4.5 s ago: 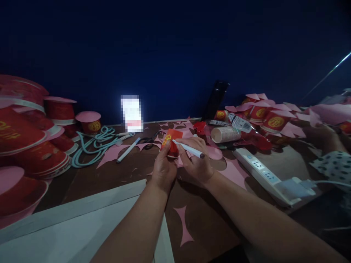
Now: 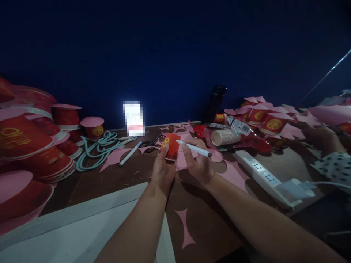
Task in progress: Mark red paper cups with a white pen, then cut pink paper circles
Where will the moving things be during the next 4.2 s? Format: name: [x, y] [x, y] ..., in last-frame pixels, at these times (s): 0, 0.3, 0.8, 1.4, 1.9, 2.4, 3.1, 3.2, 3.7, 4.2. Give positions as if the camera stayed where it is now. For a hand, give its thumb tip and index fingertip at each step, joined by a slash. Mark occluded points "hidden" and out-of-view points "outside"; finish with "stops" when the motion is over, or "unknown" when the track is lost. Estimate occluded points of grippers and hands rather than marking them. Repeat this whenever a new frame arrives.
right hand: [185, 147]/[184, 143] [184, 148]/[182, 144] [183, 147]/[182, 144] [182, 148]/[181, 145] [183, 148]/[182, 145] [183, 148]/[181, 145] [184, 148]/[182, 145] [184, 147]/[182, 145] [188, 139]/[187, 134] [180, 146]/[180, 135]

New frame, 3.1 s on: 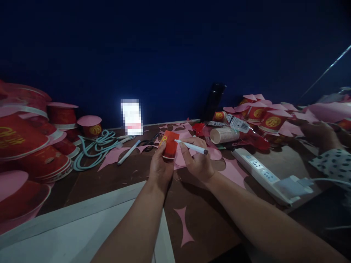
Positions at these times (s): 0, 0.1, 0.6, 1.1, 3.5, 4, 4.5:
right hand: [182, 146]/[180, 143] [182, 145]/[180, 143] [186, 137]/[185, 132] [178, 144]/[179, 133] [183, 146]/[182, 142] stops

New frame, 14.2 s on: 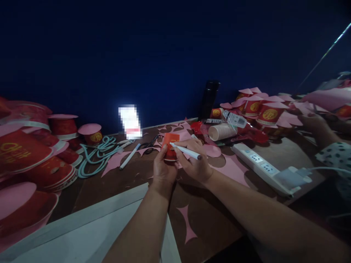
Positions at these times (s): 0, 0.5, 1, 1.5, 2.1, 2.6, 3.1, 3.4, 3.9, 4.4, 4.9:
white marker pen: [186, 151] [185, 151] [186, 151] [187, 151] [188, 150] [189, 149] [190, 148] [190, 148] stops
right hand: [177, 150]/[175, 146] [177, 150]/[174, 146] [177, 150]/[175, 146] [178, 150]/[175, 146] [178, 149]/[177, 146] [180, 148]/[177, 145] [180, 148]/[179, 145] [181, 147]/[178, 144] [183, 145]/[180, 141] stops

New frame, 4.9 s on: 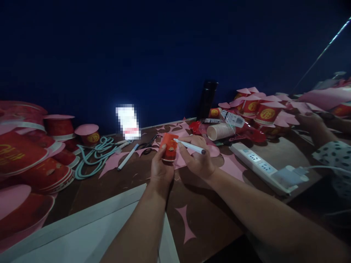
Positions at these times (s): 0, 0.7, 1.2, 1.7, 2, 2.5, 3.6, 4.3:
right hand: [180, 145]/[178, 141] [179, 147]/[176, 144] [178, 148]/[176, 146] [179, 147]/[176, 143] [179, 147]/[176, 143] [179, 147]/[177, 144] [185, 140]/[182, 135] [176, 143]/[175, 137]

